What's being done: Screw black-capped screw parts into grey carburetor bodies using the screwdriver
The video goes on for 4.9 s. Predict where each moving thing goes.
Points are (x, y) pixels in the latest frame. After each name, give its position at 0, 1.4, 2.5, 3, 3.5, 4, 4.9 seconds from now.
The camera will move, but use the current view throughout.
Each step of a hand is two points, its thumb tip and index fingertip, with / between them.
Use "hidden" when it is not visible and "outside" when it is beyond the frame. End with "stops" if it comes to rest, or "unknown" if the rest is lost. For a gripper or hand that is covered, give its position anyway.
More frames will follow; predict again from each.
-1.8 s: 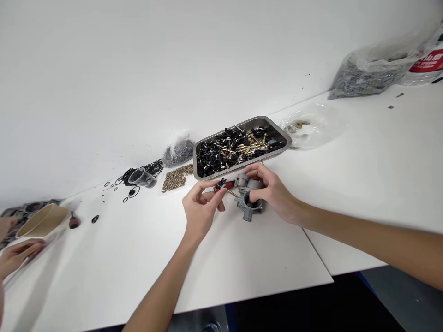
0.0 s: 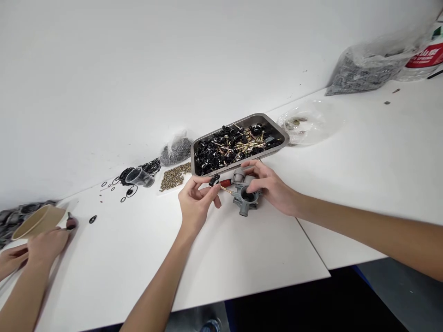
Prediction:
black-capped brass screw part: (217, 183) (219, 184) (233, 193) (233, 193) (233, 195) (232, 196) (234, 200)
left hand: (222, 185)/(210, 183) (222, 185)/(213, 184) (230, 196)/(229, 194) (229, 197)/(229, 193) (230, 195)/(228, 194) (230, 200)/(228, 195) (231, 204)/(227, 199)

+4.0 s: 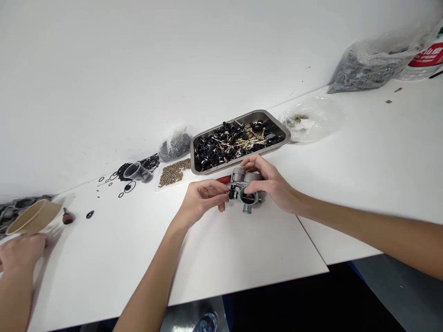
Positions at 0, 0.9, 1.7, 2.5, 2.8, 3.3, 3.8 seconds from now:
grey carburetor body: (246, 189) (248, 191) (250, 195) (252, 196) (253, 196) (253, 195) (249, 197)
black-capped brass screw part: (233, 193) (234, 197) (237, 203) stops
red-handled screwdriver: (227, 180) (227, 180) (227, 180) (227, 180) (227, 180) (225, 180) (222, 187)
left hand: (230, 196)/(228, 192) (231, 200)/(228, 196) (236, 207)/(228, 201) (237, 207)/(232, 215) (234, 206)/(231, 217) (221, 185)/(220, 184) (218, 189)/(217, 189)
right hand: (245, 187)/(243, 168) (247, 189)/(242, 169) (247, 191)/(236, 179) (249, 195)/(238, 182) (247, 195)/(237, 182) (244, 194)/(234, 183) (242, 195)/(231, 185)

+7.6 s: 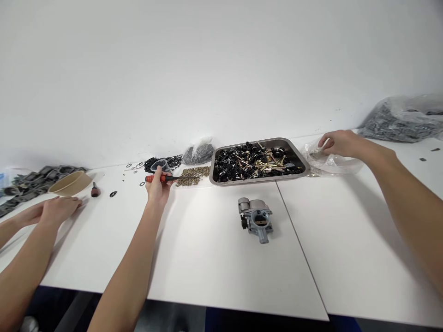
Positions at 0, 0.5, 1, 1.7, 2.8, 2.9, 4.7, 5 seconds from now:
right hand: (324, 152)/(321, 148) (322, 153)/(320, 148) (326, 144)/(328, 141) (279, 163)/(272, 164) (268, 219)/(269, 221) (270, 221)/(271, 222) unknown

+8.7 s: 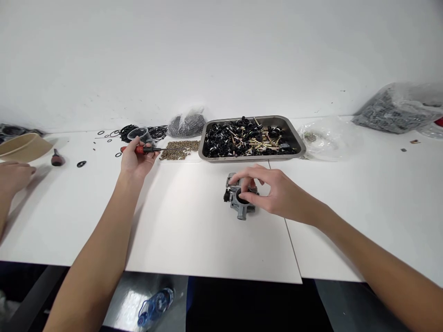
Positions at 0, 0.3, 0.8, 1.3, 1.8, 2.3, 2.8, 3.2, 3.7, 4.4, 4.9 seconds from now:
red-handled screwdriver: (143, 149) (143, 150) (145, 143) (213, 107) (228, 110) (227, 109) (227, 109) (225, 112) (221, 116) (213, 122) (215, 128)
left hand: (139, 138)/(139, 145) (139, 137)/(139, 145) (140, 125)/(140, 136) (221, 69)/(210, 92) (251, 81)/(230, 104) (252, 77)/(231, 103) (255, 79)/(233, 107) (257, 85)/(231, 113) (256, 97)/(232, 127) (253, 104)/(227, 132) (263, 114)/(228, 143)
right hand: (243, 194)/(232, 187) (244, 191)/(231, 179) (246, 176)/(242, 174) (251, 171)/(247, 165) (252, 167)/(254, 170) (253, 166)/(255, 168) (253, 166)/(254, 169) (256, 171)/(257, 173) (247, 188)/(250, 186) (241, 220)/(228, 181) (234, 204)/(222, 198)

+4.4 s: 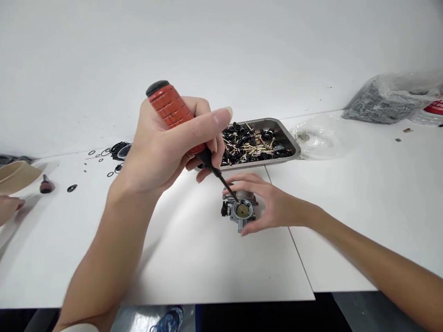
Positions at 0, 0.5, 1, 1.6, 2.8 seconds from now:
red-handled screwdriver: (194, 141) (195, 148) (209, 147) (212, 147) (229, 161)
left hand: (236, 117)/(211, 151) (247, 128)/(213, 163) (262, 135)/(225, 163) (261, 144)/(227, 164) (264, 190)/(260, 157)
right hand: (242, 237)/(225, 194) (233, 218)/(220, 213) (232, 216)/(220, 211) stops

